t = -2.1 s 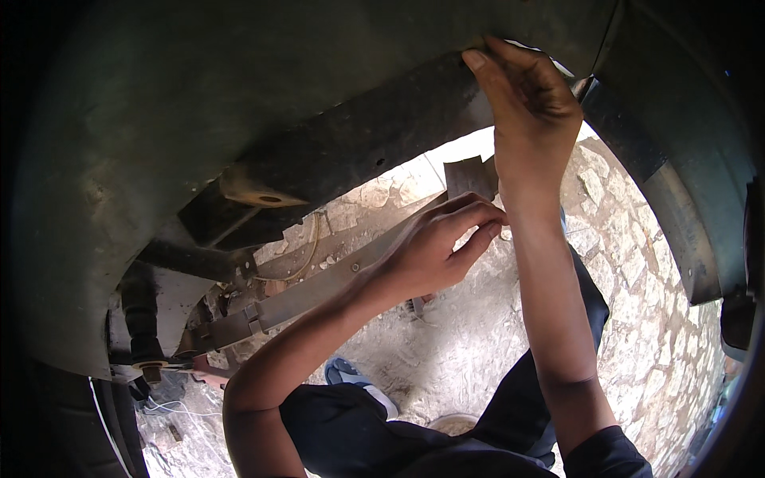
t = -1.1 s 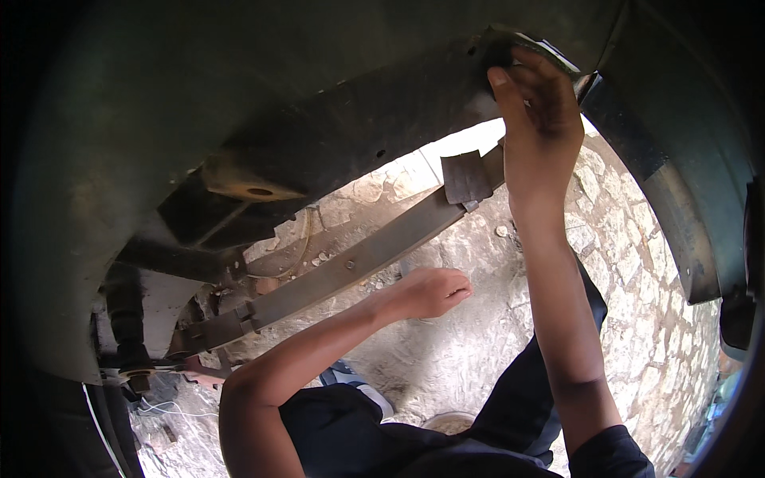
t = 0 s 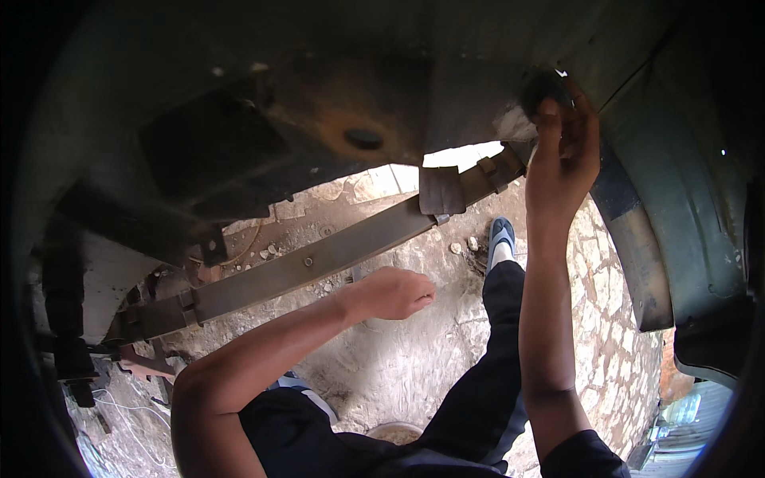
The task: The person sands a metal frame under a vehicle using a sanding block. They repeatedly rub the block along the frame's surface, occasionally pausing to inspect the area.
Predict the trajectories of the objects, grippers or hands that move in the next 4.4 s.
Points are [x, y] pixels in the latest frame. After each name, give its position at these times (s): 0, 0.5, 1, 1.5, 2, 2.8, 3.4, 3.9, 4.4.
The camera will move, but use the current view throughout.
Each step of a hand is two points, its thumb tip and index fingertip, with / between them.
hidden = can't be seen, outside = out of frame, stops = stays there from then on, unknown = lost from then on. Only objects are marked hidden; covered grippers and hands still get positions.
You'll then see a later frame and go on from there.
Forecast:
dark gray sandpaper piece: [441, 191] [441, 191] [441, 191] [439, 187] [444, 191] [444, 194] [444, 197] [449, 196] [512, 204]
left hand: [427, 300]/[425, 299] [423, 296]/[420, 295] [417, 298]/[414, 295] [387, 293]/[389, 290] [448, 249]/[464, 204] [569, 126]/[515, 42] [573, 144]/[548, 61] [556, 135]/[524, 47] [566, 139]/[540, 66]
right hand: [548, 102]/[565, 81] [542, 106]/[555, 84] [519, 108]/[535, 71] [402, 238]/[422, 188] [419, 242]/[430, 194] unknown

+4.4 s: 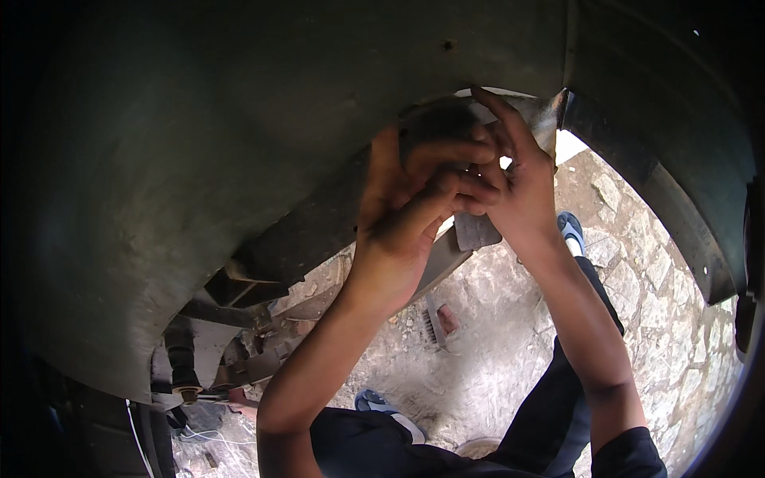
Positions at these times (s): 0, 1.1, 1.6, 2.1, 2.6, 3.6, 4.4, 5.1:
left hand: [447, 175]/[423, 104] [448, 185]/[427, 96] [446, 201]/[412, 100] [461, 206]/[421, 116] [469, 185]/[406, 111] [440, 184]/[390, 109] [447, 282]/[447, 247] [448, 278]/[441, 227]
right hand: [478, 132]/[478, 101] [469, 128]/[464, 99] [469, 124]/[461, 99] [475, 121]/[468, 95] [471, 138]/[460, 96] [470, 120]/[455, 95] [477, 261]/[457, 222] [486, 247]/[462, 217]

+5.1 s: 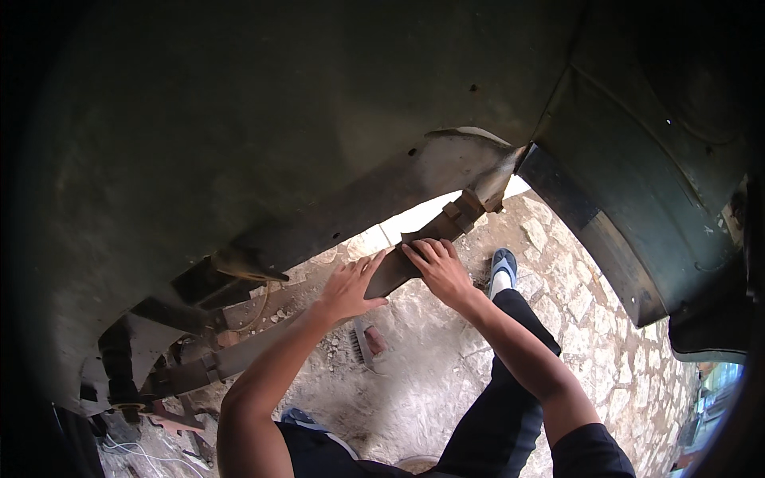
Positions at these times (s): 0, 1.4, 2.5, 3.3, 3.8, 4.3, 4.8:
dark gray sandpaper piece: [421, 247] hidden [412, 248] [431, 239] [430, 236] [427, 238] [432, 234]
left hand: [382, 301]/[382, 250] [460, 247]/[437, 168] [419, 214]/[415, 139] [378, 306]/[380, 260] [373, 313]/[369, 259] stops
right hand: [421, 274]/[404, 244] [400, 280]/[395, 245] [403, 284]/[394, 245] [426, 279]/[419, 235] [433, 276]/[419, 232] [423, 284]/[414, 235] [424, 278]/[418, 233]

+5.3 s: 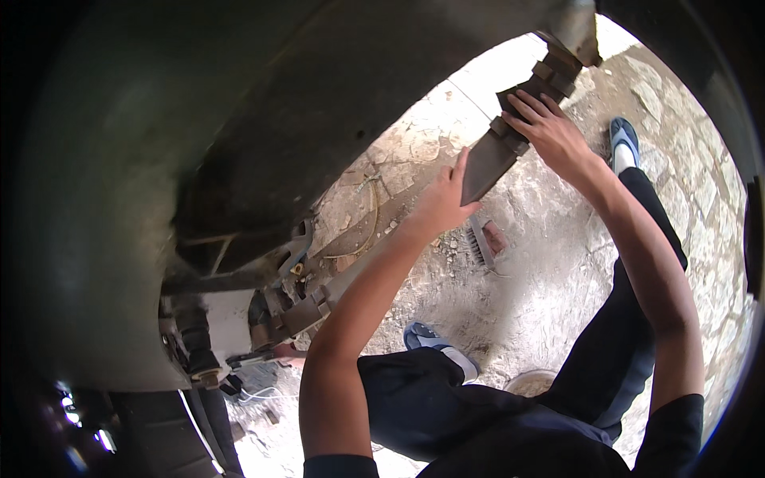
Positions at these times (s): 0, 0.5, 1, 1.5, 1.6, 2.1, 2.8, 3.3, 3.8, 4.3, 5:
dark gray sandpaper piece: [525, 105] [519, 117] [508, 117] [500, 139] [511, 117] [513, 134] [531, 104] [520, 108] [522, 106] [517, 113] [528, 101]
right hand: [542, 136]/[506, 112] [526, 139]/[500, 110] [515, 140]/[493, 117] [509, 154]/[489, 127] [516, 142]/[499, 114] [531, 146]/[507, 123] [534, 131]/[520, 109] [527, 129]/[510, 107] stops

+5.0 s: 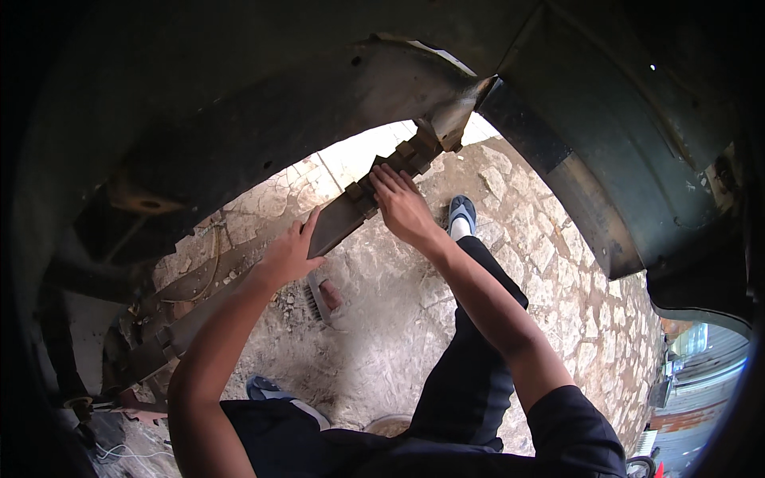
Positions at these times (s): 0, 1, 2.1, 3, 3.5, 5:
dark gray sandpaper piece: [385, 174] [380, 181] [387, 174] [383, 178] [383, 177] [361, 196]
right hand: [376, 200]/[371, 177] [376, 199]/[372, 177] [384, 195]/[379, 177] [376, 194]/[368, 177] [374, 198]/[369, 182] [361, 219]/[355, 202]

